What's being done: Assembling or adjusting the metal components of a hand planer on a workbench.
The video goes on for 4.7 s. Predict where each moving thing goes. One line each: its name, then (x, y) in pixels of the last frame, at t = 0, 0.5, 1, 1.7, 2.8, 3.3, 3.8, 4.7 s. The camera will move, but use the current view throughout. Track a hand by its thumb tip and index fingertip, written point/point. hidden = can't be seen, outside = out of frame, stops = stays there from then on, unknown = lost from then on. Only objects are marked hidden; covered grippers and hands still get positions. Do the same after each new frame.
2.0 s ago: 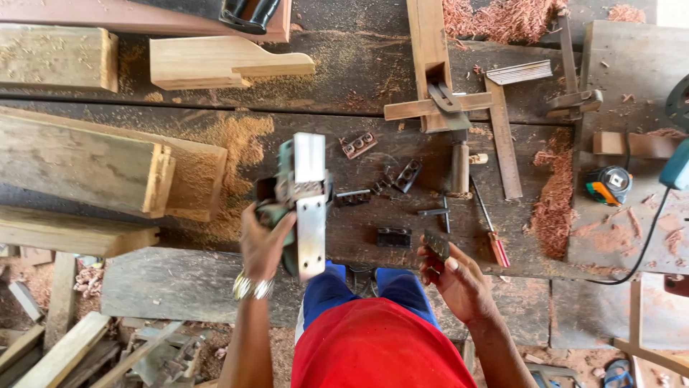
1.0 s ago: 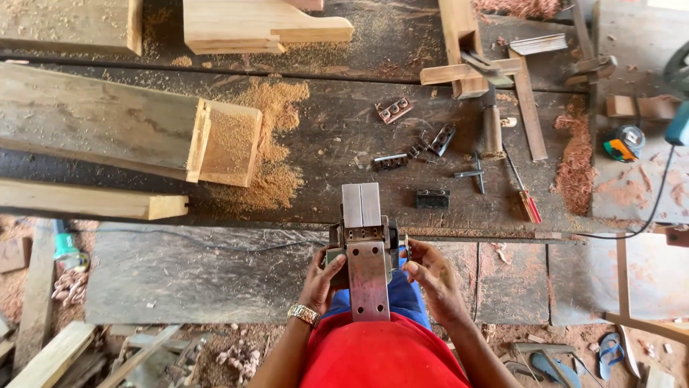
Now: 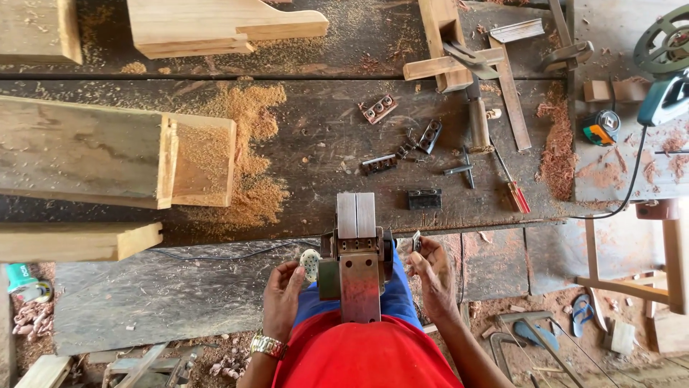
planer blade with holder: (416, 244) (423, 242) (392, 259) (333, 255) (329, 253) (332, 255) (342, 254) (361, 248)
left hand: (301, 271)/(298, 265) (313, 273)/(311, 270) (337, 280)/(339, 280) (319, 271)/(322, 275) (318, 269)/(322, 275) (319, 269)/(323, 274) (327, 266)/(330, 273) (348, 250)/(345, 260)
right hand: (415, 255)/(416, 242) (419, 255)/(425, 241) (388, 278)/(409, 249) (381, 270)/(390, 244) (396, 242)/(401, 225) (394, 255)/(398, 226) (399, 260)/(404, 234) (378, 257)/(382, 255)

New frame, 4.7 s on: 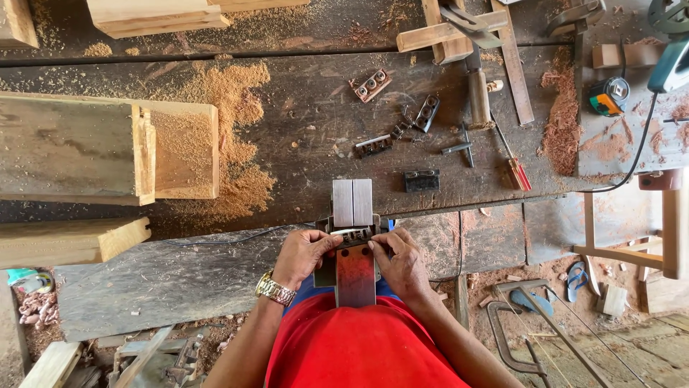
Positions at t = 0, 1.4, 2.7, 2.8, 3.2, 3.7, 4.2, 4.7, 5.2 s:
three-hole metal clamp plate: (426, 112) (426, 112) (426, 112) (426, 112) (426, 112) (426, 112) (426, 112) (430, 106) (460, 107)
left hand: (340, 238)/(337, 248) (331, 249)/(333, 240) (332, 252)/(334, 241) (332, 253)/(334, 242) (323, 249)/(327, 240) (314, 241)/(318, 227) (307, 242)/(310, 230) (293, 242)/(295, 230) (295, 242)/(297, 230)
right hand: (372, 244)/(375, 241) (374, 244)/(375, 237) (374, 247)/(375, 239) (373, 247)/(374, 239) (410, 208)/(430, 190) (408, 190)/(447, 167) (401, 162)/(410, 155) (424, 129)/(447, 85) (443, 126)/(487, 91)

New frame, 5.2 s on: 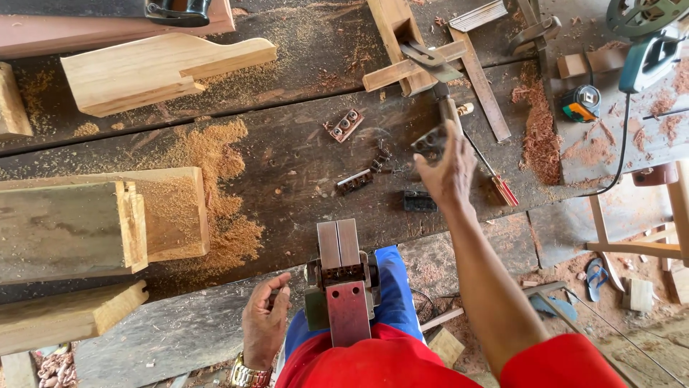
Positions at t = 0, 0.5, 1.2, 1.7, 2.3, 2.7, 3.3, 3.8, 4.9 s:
three-hole metal clamp plate: (430, 140) (385, 231) (342, 317) (342, 321) (343, 313) (343, 310) (346, 281) (340, 272) (341, 275)
left hand: (287, 292)/(288, 279) (289, 295)/(290, 281) (299, 315)/(302, 310) (330, 342)/(321, 345) (322, 327)/(321, 330) (322, 314)/(320, 315) (322, 293)/(319, 295) (320, 282)/(317, 280) (324, 282)/(323, 283)
right hand: (418, 158)/(453, 120) (381, 249)/(397, 211) (346, 342)/(348, 301) (363, 318)/(364, 306) (366, 311)/(370, 311) (363, 309)/(370, 311) (378, 280)/(381, 277) (369, 273)/(374, 271) (364, 276)/(370, 273)

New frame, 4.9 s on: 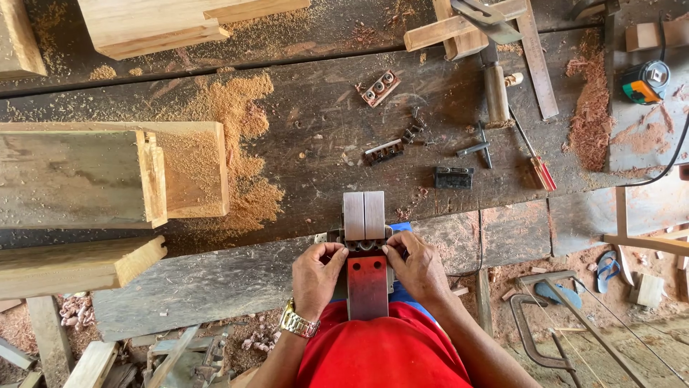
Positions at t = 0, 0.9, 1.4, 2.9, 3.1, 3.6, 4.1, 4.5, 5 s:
small dark bolt: hidden hidden hidden (415, 139) (414, 138) (411, 155) (381, 243) stops
left hand: (344, 250)/(342, 251) (343, 251)/(341, 250) (343, 251)/(340, 251) (348, 243)/(327, 223) (350, 246)/(330, 225) (351, 246)/(334, 226) stops
right hand: (388, 248)/(393, 246) (382, 253)/(377, 245) (382, 253)/(378, 244) (416, 145)/(419, 143) (411, 138)/(419, 135) (414, 155)/(419, 157) (387, 246)/(387, 240) (385, 246)/(383, 238) (382, 246)/(382, 240)

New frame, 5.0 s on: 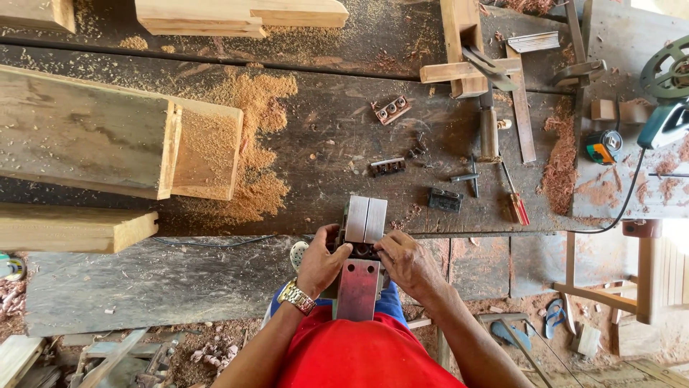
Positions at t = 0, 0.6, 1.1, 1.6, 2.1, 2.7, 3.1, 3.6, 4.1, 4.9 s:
left hand: (348, 246)/(333, 226) (350, 241)/(334, 221) (348, 244)/(330, 217) (350, 241)/(332, 208) (349, 243)/(331, 211) (349, 242)/(332, 214) stops

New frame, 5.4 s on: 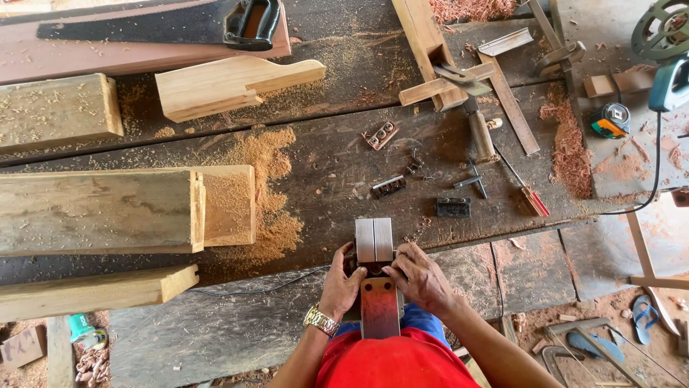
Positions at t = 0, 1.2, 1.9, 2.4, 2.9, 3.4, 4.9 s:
right hand: (387, 272)/(391, 266) (389, 274)/(392, 267) (389, 275)/(392, 268) (389, 275)/(392, 268) (389, 274)/(392, 268) (389, 273)/(391, 267) (427, 189)/(431, 181)

